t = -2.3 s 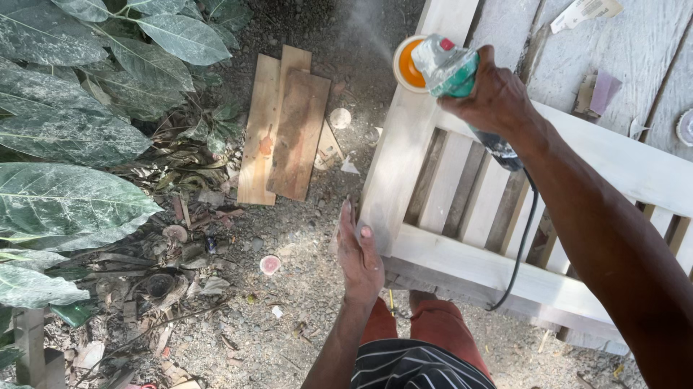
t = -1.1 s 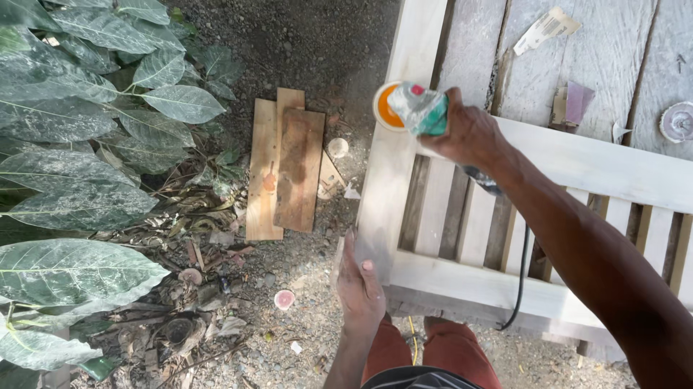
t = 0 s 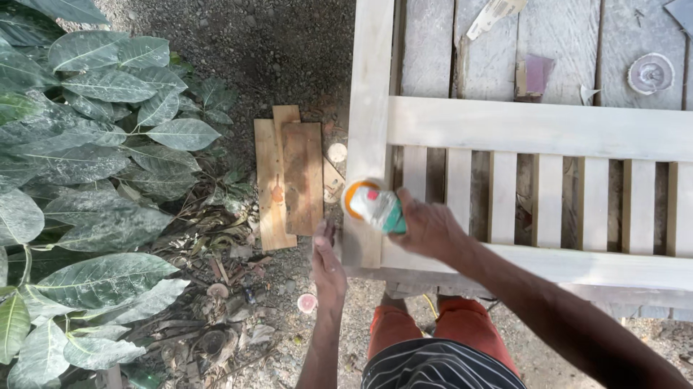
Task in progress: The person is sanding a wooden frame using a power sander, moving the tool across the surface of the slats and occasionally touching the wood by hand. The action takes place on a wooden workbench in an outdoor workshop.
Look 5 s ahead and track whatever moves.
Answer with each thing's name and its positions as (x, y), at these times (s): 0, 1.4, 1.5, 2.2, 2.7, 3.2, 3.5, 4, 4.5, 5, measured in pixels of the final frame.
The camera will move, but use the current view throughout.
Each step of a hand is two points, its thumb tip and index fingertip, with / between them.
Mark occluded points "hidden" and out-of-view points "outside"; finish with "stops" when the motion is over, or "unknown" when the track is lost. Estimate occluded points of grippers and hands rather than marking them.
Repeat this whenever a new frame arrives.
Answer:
green power sander with orange disc: (390, 214) (433, 140) (442, 134) (559, 152) (466, 139) (629, 151) outside outside (513, 125) (436, 114)
left hand: (318, 240)/(321, 221) (378, 202)/(360, 178) (385, 198)/(367, 171) (385, 175)/(358, 145) (390, 162)/(360, 130) (395, 142)/(357, 119) (397, 137)/(354, 115) (393, 129)/(345, 111) (472, 159)/(459, 157) (436, 117)/(435, 135)
right hand: (396, 234)/(401, 203) (425, 159)/(452, 134) (433, 152)/(462, 128) (535, 158)/(580, 149) (459, 150)/(493, 132) (607, 156)/(653, 149) (686, 151)/outside (673, 149)/outside (496, 133)/(536, 121) (422, 124)/(462, 106)

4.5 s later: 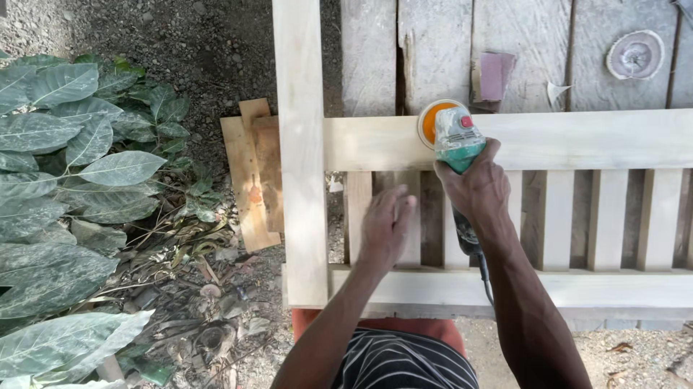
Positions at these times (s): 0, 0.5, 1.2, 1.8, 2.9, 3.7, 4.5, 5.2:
green power sander with orange disc: (460, 152) (371, 147) (349, 146) (365, 193) (604, 174) outside outside (675, 167)
left hand: (411, 199)/(404, 189) (367, 156)/(376, 166) (342, 153)/(352, 163) (358, 201)/(362, 204) (429, 141)/(384, 106) (550, 155)/(529, 108) (561, 160)/(539, 110) (558, 155)/(529, 103)
right hand: (441, 164)/(486, 147) (356, 160)/(401, 135) (340, 162)/(378, 138) (356, 209)/(391, 180) (581, 181)/(631, 170) outside (683, 179)/outside (663, 177)/outside

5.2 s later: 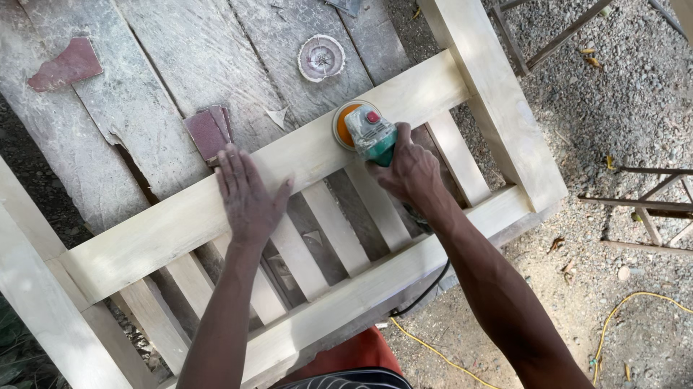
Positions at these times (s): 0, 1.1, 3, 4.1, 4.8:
green power sander with orange disc: (379, 147) (461, 99) (444, 131) (264, 197) (436, 101)
left hand: (291, 178)/(236, 147) (280, 177)/(226, 150) (202, 260)/(158, 248) (255, 206)/(278, 211) (441, 92)/(433, 115)
right hand: (373, 161)/(401, 127) (435, 110)/(480, 90) (429, 139)/(463, 119) (259, 218)/(283, 186) (424, 105)/(459, 95)

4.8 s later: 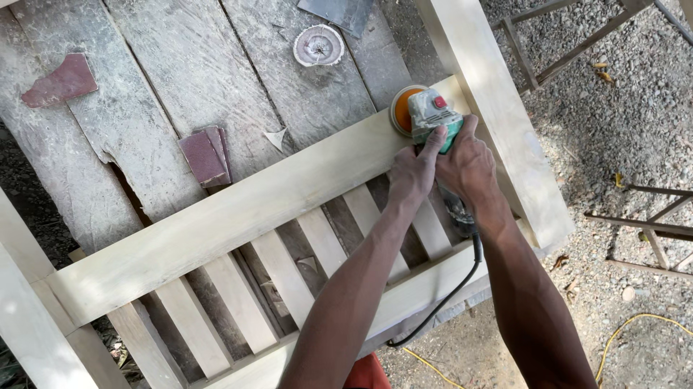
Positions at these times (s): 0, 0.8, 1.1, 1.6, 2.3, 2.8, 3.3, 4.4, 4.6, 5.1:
green power sander with orange disc: (440, 132) (456, 121) (464, 123) (469, 147) (378, 186) (444, 146) (467, 139) (181, 277) (277, 226) (366, 186)
left hand: (445, 126)/(436, 144) (459, 117)/(443, 147) (471, 119)/(446, 143) (477, 142)/(449, 163) (378, 191)/(378, 190) (363, 179)/(353, 161) (316, 192)/(277, 160) (115, 300)/(73, 284) (154, 263)/(99, 248) (286, 244)/(251, 217)
right hand: (427, 136)/(464, 126) (448, 124)/(477, 116) (450, 130)/(486, 120) (454, 153)/(491, 143) (370, 199)/(402, 180) (426, 159)/(465, 141) (439, 151)/(478, 134) (186, 295)/(206, 260) (270, 246)/(299, 216) (350, 204)/(389, 178)

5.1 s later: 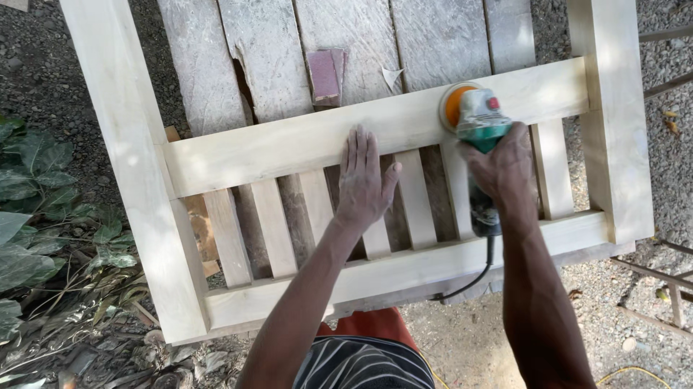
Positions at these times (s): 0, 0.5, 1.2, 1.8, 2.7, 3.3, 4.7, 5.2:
green power sander with orange disc: (483, 134) (488, 149) (458, 163) (402, 153) (225, 192) (411, 155) (266, 163) (203, 182)
left hand: (395, 167)/(366, 135) (341, 162)/(316, 133) (320, 152)/(291, 123) (308, 202)/(296, 185) (217, 205)/(251, 204) (372, 172)/(368, 178) (254, 182)/(283, 192) (190, 197)/(222, 202)
right hand: (462, 147)/(506, 132) (462, 157)/(503, 138) (442, 173)/(476, 154) (383, 166)/(423, 146) (216, 207)/(244, 176) (395, 167)/(435, 144) (258, 180)/(288, 151) (206, 197)/(229, 168)

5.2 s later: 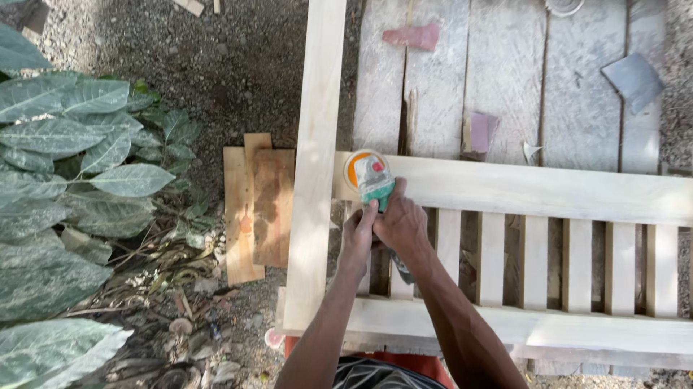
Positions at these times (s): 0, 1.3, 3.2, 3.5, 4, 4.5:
green power sander with orange disc: (377, 192) (504, 222) outside outside outside outside
left hand: (372, 202)/(383, 213) (333, 242)/(311, 198) (643, 349)/(620, 310) outside outside outside
right hand: (375, 205)/(399, 187) (479, 230)/(506, 230) outside outside outside outside

